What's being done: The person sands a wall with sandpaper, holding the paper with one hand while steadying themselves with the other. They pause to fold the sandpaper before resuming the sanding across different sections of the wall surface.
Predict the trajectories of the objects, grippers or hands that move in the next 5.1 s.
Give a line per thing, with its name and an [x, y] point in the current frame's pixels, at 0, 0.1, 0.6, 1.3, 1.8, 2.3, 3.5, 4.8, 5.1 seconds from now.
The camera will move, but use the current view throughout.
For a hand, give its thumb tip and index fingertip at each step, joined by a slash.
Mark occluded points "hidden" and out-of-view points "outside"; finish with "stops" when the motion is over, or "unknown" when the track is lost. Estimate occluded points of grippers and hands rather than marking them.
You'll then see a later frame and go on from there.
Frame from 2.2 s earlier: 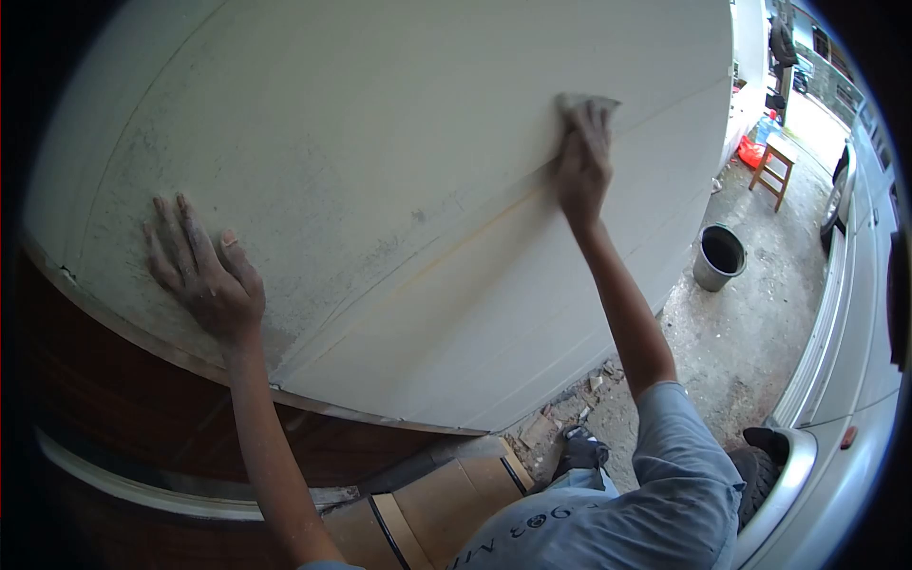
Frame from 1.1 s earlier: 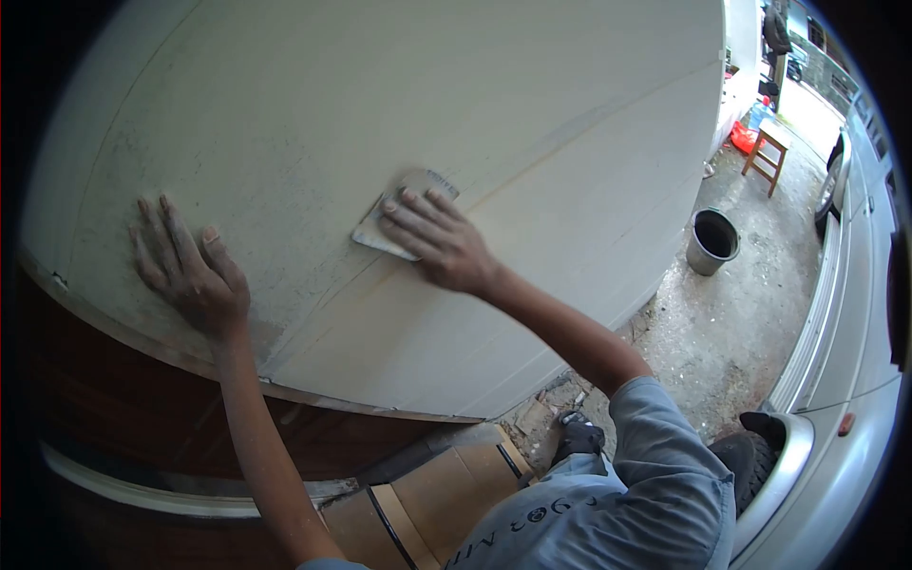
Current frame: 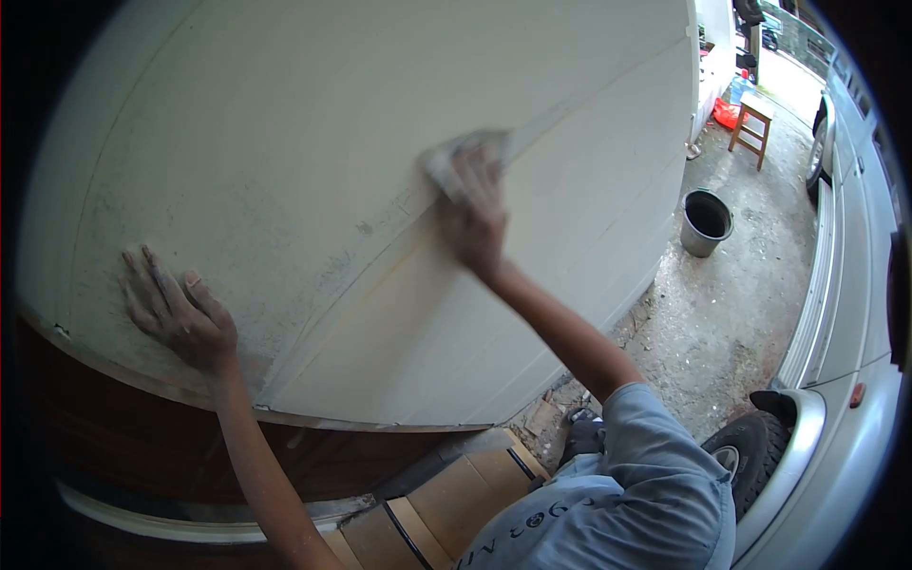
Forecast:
gray sandpaper sheet: [467, 162] [418, 217] [483, 137] [368, 149] [256, 206] [209, 58] outside outside outside
left hand: [187, 273]/[148, 243] [187, 274]/[147, 244] [186, 273]/[146, 244] [186, 276]/[148, 246] [181, 280]/[147, 247] [180, 283]/[142, 255] [227, 153]/[149, 160] [200, 155]/[131, 156] [202, 133]/[137, 129]
right hand: [451, 196]/[445, 163] [429, 251]/[401, 232] [472, 175]/[463, 151] [369, 190]/[342, 157] [271, 267]/[230, 260] [215, 128]/[176, 114] outside outside outside

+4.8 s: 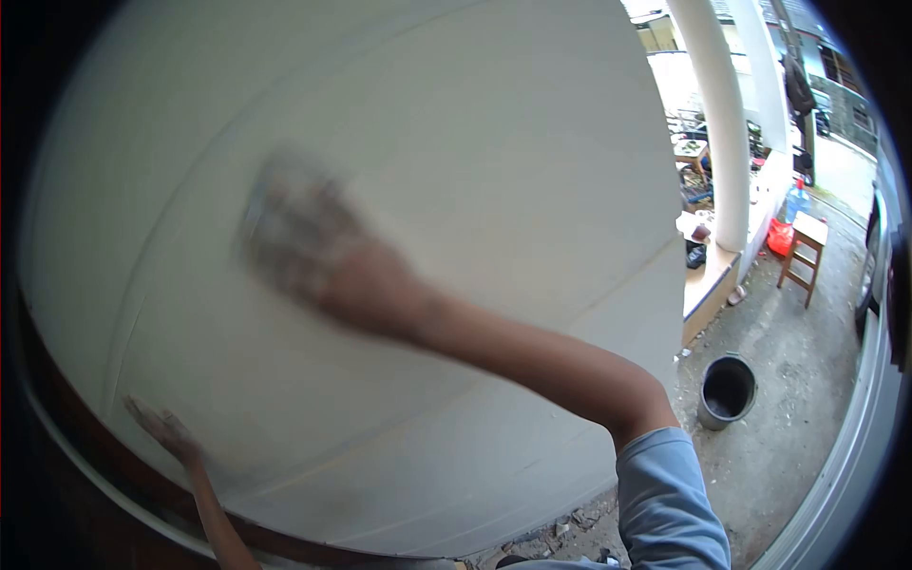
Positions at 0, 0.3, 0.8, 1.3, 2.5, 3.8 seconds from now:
gray sandpaper sheet: [282, 208] [634, 34] [649, 98] [654, 124] [536, 280] [167, 449]
left hand: [162, 416]/[131, 405] [159, 408]/[129, 393] [158, 408]/[132, 395] [158, 408]/[133, 397] [169, 412]/[143, 398] [181, 459]/[167, 444]
right hand: [304, 262]/[275, 221] [582, 53]/[572, 31] [619, 118]/[606, 105] [637, 145]/[626, 128] [508, 318]/[515, 289] [407, 405]/[386, 373]

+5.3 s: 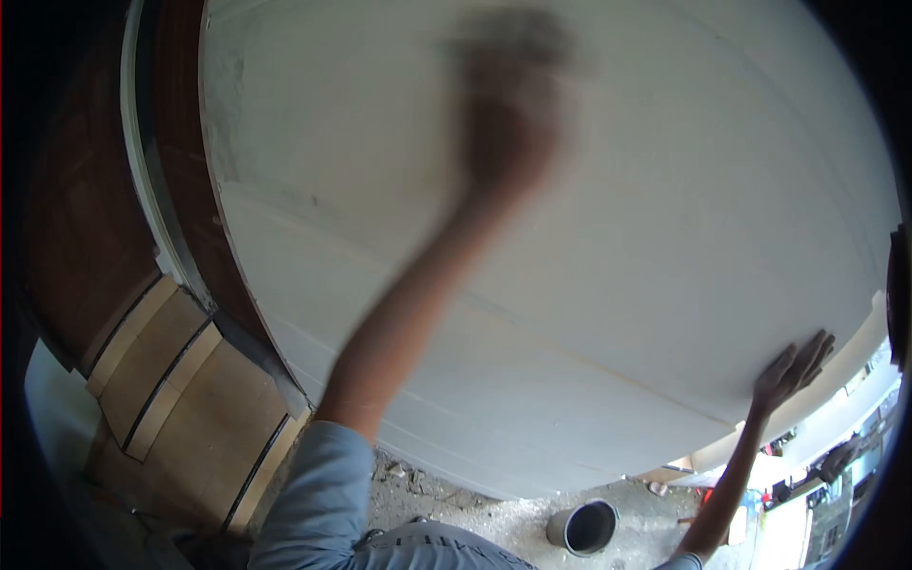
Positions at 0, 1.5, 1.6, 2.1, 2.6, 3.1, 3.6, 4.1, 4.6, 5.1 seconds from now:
gray sandpaper sheet: [513, 47] [379, 90] [571, 132] [345, 82] [655, 284] [310, 71] [397, 105] [504, 164] [431, 164] [292, 139]
left hand: [553, 86]/[550, 37] [405, 90]/[379, 58] [594, 170]/[594, 120] [371, 94]/[369, 60] [652, 317]/[681, 289] [339, 84]/[333, 52] [261, 31]/[251, 10] [518, 205]/[550, 170] [473, 206]/[478, 161] [314, 140]/[291, 115]
right hand: [794, 346]/[823, 331] [783, 372]/[806, 347] stops

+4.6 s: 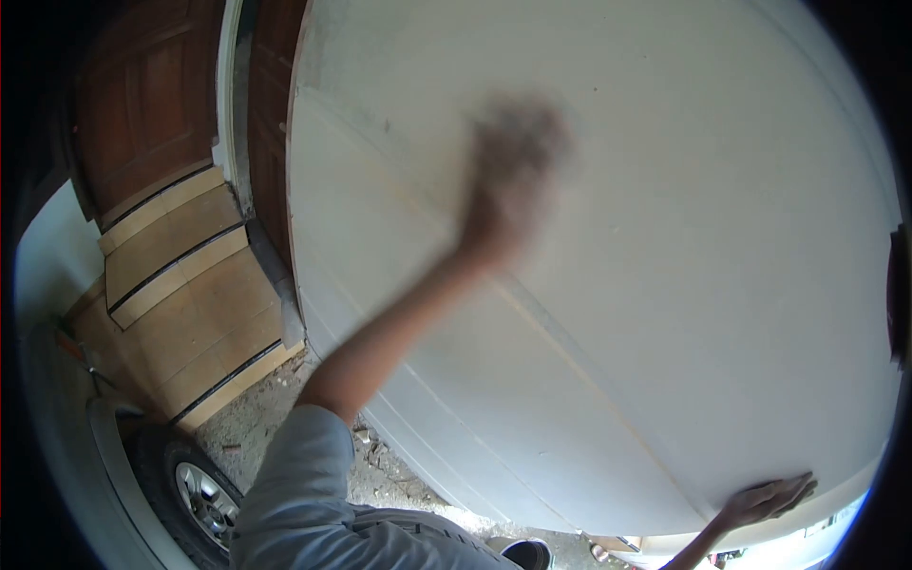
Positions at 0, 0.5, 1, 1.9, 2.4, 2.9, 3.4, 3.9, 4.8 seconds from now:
gray sandpaper sheet: [520, 128] [386, 62] [541, 223] [446, 76] [710, 385] [714, 467] [711, 482] [575, 293] [732, 488]
left hand: [548, 187]/[569, 142] [407, 69]/[393, 40] [557, 274]/[581, 240] [464, 100]/[446, 66] [696, 420]/[734, 405] [707, 500]/[737, 482] [703, 503]/[734, 491] [587, 320]/[596, 270] [719, 512]/[745, 501]
right hand: [780, 484]/[812, 473] [777, 485]/[810, 472] [775, 485]/[808, 472] [772, 488]/[804, 473] [769, 489]/[798, 470] [770, 492]/[799, 471] [768, 497]/[791, 478] [767, 496]/[791, 480] [836, 465]/[861, 449]

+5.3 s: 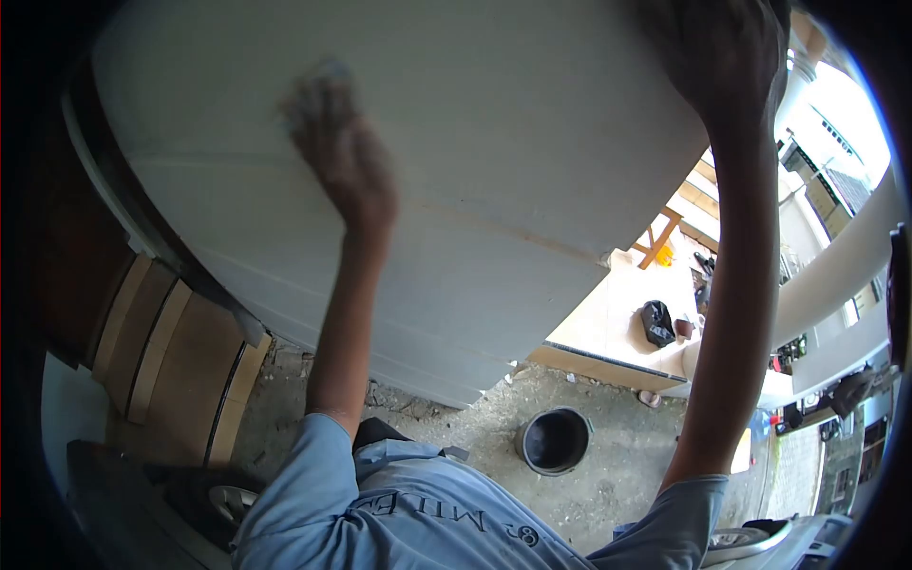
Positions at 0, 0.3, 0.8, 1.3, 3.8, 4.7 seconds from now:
gray sandpaper sheet: [319, 94] [621, 174] [558, 171] [317, 92] hidden [154, 52]
left hand: [366, 122]/[349, 75] [620, 226]/[667, 200] [574, 206]/[603, 162] [351, 115]/[333, 67] unknown

